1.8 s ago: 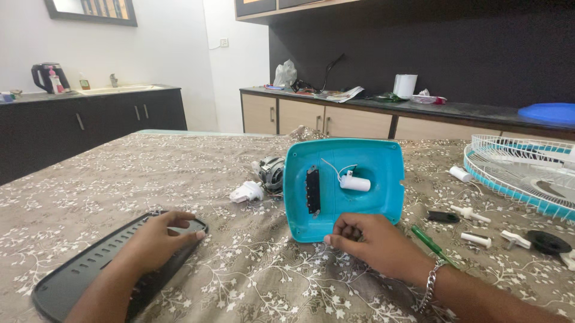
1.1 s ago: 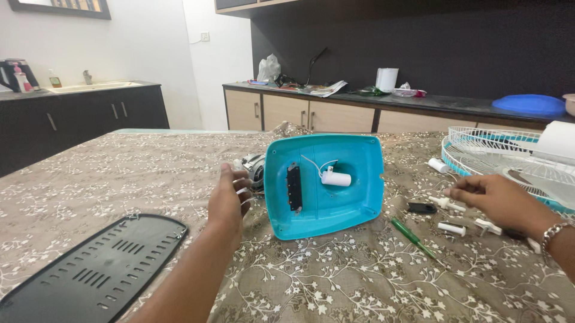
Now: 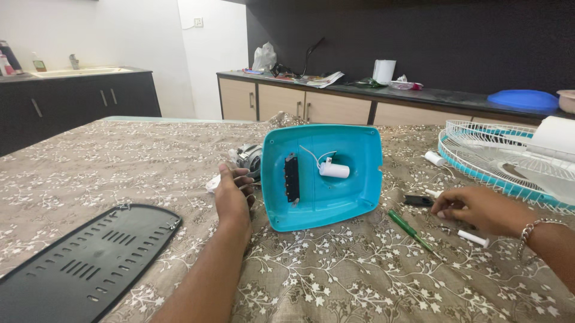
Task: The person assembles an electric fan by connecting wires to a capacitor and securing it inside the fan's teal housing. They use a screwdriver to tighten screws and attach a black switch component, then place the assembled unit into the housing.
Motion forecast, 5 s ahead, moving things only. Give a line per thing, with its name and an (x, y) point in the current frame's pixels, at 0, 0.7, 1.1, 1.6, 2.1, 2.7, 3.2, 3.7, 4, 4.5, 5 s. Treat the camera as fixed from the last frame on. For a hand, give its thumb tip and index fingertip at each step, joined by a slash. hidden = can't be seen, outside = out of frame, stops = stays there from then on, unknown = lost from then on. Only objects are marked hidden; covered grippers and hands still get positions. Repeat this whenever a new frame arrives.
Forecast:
small black square plate: (418, 200) (418, 200) (418, 200) (418, 200) (418, 200) (418, 200) (418, 200) (429, 179) (406, 205) stops
white plastic pin: (473, 239) (473, 239) (473, 239) (473, 239) (473, 239) (476, 235) (487, 237) stops
left hand: (221, 168)/(246, 174) (227, 162)/(251, 171) (262, 162)/(270, 161) (246, 161)/(264, 164) (237, 158)/(267, 165) stops
right hand: (437, 218)/(436, 218) (425, 180)/(429, 186) (419, 186)/(417, 183) (462, 194)/(456, 191) (442, 203)/(446, 205) (467, 240)/(471, 230) (430, 206)/(428, 187) (435, 176)/(435, 175) (445, 177)/(442, 174) (451, 197)/(447, 191) (493, 219)/(490, 208)

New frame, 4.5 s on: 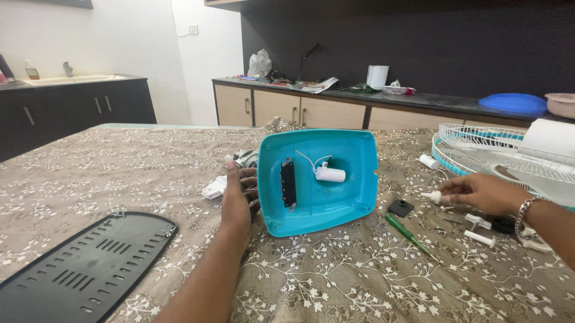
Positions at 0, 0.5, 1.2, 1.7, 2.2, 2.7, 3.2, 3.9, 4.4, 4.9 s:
teal fan housing: (317, 181) (317, 181) (317, 181) (317, 181) (317, 181) (317, 181) (317, 181) (315, 181) (272, 150) (296, 160)
small white plastic bracket: (478, 222) (478, 222) (473, 215) (440, 194) stops
black round knob: (504, 224) (504, 224) (494, 215) stops
white plastic ring nut: (535, 241) (535, 241) (535, 241) (535, 241) (548, 242) (514, 220) stops
left hand: (229, 163)/(260, 172) (229, 165)/(260, 173) (230, 164)/(259, 173) (234, 165)/(261, 175) (236, 165)/(261, 174) (236, 163)/(262, 172) (242, 163)/(262, 170) (292, 190)/(276, 174) (251, 167)/(242, 164) (270, 175)/(258, 168)
right hand: (444, 199)/(440, 193) (486, 220)/(483, 209) (474, 226)/(482, 222) (485, 205)/(491, 203) (527, 248)/(525, 221) (491, 209)/(503, 192) (437, 240)/(430, 237) (423, 217)/(423, 216) (411, 220)/(409, 219) (409, 222)/(405, 216)

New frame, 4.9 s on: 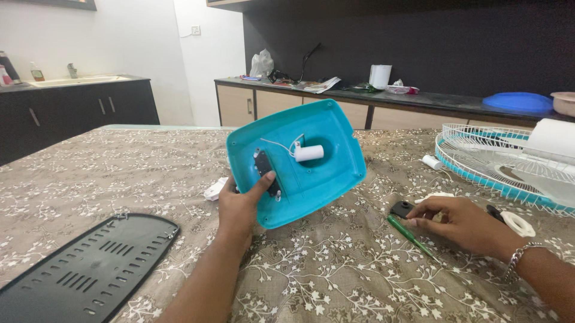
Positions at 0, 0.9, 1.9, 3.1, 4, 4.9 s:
teal fan housing: (296, 162) (316, 184) stops
left hand: (271, 177)/(259, 170) (220, 215)/(204, 194) (151, 218)/(151, 212) (108, 228)/(109, 210) (99, 227)/(100, 208) (108, 228)/(98, 213)
right hand: (411, 225)/(407, 218) (387, 212)/(383, 192) (378, 231)/(376, 222) (371, 245)/(370, 237) (369, 246)/(370, 240) (375, 245)/(375, 235)

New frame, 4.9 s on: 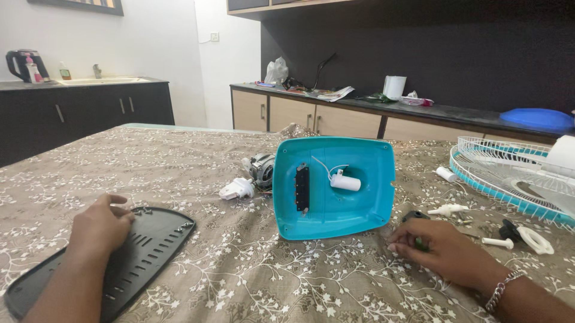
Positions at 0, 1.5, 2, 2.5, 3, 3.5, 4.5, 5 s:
left hand: (130, 220)/(121, 206) (307, 189)/(300, 185) (199, 215)/(185, 199) (178, 217)/(175, 215) (166, 219)/(170, 210) (175, 220)/(174, 206) (281, 165)/(270, 139) (280, 168)/(266, 143)
right hand: (391, 251)/(390, 240) (425, 222)/(425, 214) (416, 225)/(418, 218) (411, 228)/(414, 223) (411, 229)/(412, 223) (409, 230)/(411, 227) (357, 189)/(351, 184) (335, 216)/(335, 210)

